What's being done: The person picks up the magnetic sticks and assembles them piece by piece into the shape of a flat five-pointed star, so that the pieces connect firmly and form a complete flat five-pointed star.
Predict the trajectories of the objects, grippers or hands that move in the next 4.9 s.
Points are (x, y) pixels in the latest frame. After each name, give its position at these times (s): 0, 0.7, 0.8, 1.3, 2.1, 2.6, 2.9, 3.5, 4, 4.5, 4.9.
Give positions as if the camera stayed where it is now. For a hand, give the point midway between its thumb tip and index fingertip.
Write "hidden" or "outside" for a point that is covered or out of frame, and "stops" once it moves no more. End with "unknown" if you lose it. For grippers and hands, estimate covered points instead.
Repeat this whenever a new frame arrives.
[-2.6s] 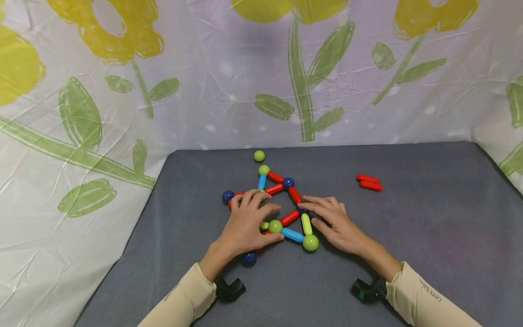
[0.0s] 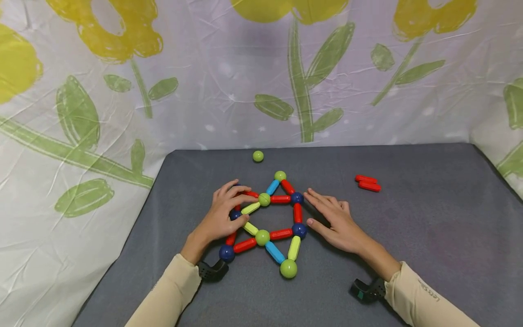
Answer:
magnetic stick-and-ball star assembly: (269, 219) (270, 221) (269, 220) (256, 216) (256, 223) (256, 224) (256, 223) (258, 220) (265, 216) (275, 211) (276, 211)
green magnetic ball: (258, 156) (258, 156) (258, 156) (258, 156) (258, 156) (257, 157) (266, 160) (298, 170) (315, 182) (324, 185) (327, 184)
left hand: (247, 207) (247, 206) (247, 206) (232, 204) (236, 210) (236, 210) (237, 210) (240, 208) (247, 205) (256, 200) (258, 204)
right hand: (299, 207) (297, 183) (294, 177) (281, 163) (259, 157) (251, 160) (257, 161) (288, 171) (304, 182) (313, 185) (329, 180)

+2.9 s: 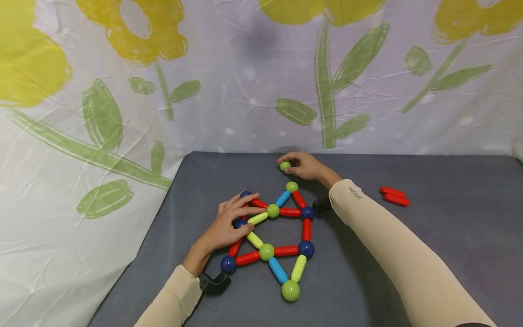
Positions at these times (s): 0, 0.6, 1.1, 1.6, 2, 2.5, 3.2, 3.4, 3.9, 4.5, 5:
magnetic stick-and-ball star assembly: (273, 232) (275, 229) (283, 225) (293, 220) (295, 220) (298, 221) (292, 219) (287, 219) (282, 219) stops
green magnetic ball: (285, 166) (319, 177) (337, 191) (347, 195) (351, 193) stops
red magnetic stick: (396, 200) (396, 200) (396, 200) (396, 200) (396, 200) (397, 197) (393, 203) (386, 206) (375, 214) (347, 230) (331, 240)
left hand: (254, 217) (257, 214) (264, 212) (274, 207) (276, 211) (287, 233) (275, 234) (268, 233) (296, 232) (300, 239) (300, 239)
right hand: (276, 166) (308, 178) (325, 191) (335, 194) (353, 190) (389, 195) (381, 202) (374, 205) (364, 213) (336, 230) (320, 240)

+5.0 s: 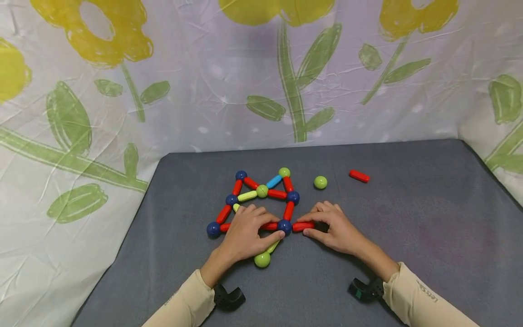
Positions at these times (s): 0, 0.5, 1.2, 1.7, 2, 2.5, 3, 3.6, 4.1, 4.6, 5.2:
red magnetic stick: (359, 176) (359, 176) (359, 176) (359, 176) (359, 176) (359, 176) (357, 178) (335, 194) (329, 198) stops
right hand: (293, 227) (293, 224) (325, 195) (331, 191) (333, 190) (354, 176) (349, 177) (327, 195) (321, 200) (321, 199) (322, 195)

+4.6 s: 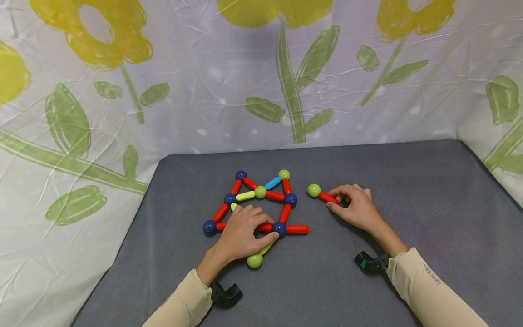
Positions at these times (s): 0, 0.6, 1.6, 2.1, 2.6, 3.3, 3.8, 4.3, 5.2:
green magnetic ball: (314, 190) (318, 187) (317, 187) (329, 185) (331, 189) (332, 189) (278, 164) stops
red magnetic stick: (328, 198) (329, 197) (327, 196) (341, 194) (345, 193) (345, 194) (345, 195) (331, 199) (309, 207)
right hand: (320, 200) (321, 196) (320, 192) (327, 190) (331, 191) (334, 195) (332, 195) (318, 196) (302, 209)

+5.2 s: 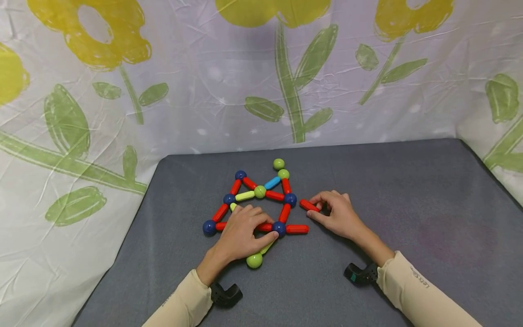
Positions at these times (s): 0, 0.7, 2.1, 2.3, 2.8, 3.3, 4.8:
magnetic stick-and-ball star assembly: (255, 212) (255, 211) (245, 206) (241, 207) (240, 208) (244, 207) (256, 210)
green magnetic ball: (279, 164) (279, 164) (279, 164) (279, 164) (278, 165) (298, 176) (311, 222)
red magnetic stick: (297, 229) (296, 229) (273, 233) (267, 238) (266, 238) (271, 235) (290, 227)
red magnetic stick: (309, 206) (304, 209) (286, 215) (281, 220) (281, 221) (284, 217) (298, 208)
left hand: (270, 229) (270, 229) (237, 201) (233, 200) (233, 200) (236, 200) (279, 226)
right hand: (302, 209) (296, 209) (281, 169) (278, 168) (270, 167) (287, 176) (302, 224)

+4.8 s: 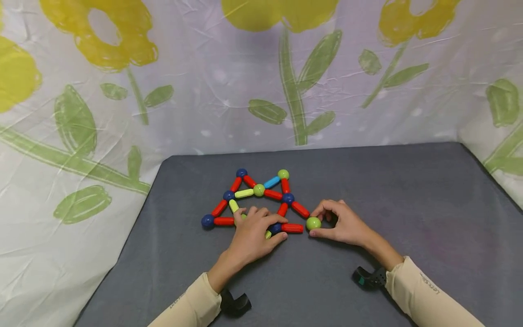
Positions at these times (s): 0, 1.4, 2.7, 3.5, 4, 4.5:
magnetic stick-and-ball star assembly: (259, 211) (263, 209) (264, 210) (275, 199) (286, 206) (288, 203)
green magnetic ball: (313, 223) (305, 243) (308, 238) (326, 196) (326, 180) (317, 173)
red magnetic stick: (293, 228) (287, 237) (290, 235) (312, 202) (321, 191) (315, 183)
red magnetic stick: (301, 210) (301, 221) (301, 223) (310, 190) (310, 182) (303, 175)
left hand: (281, 227) (275, 233) (281, 231) (248, 201) (257, 204) (259, 205)
right hand: (304, 225) (299, 216) (295, 220) (319, 194) (313, 198) (303, 205)

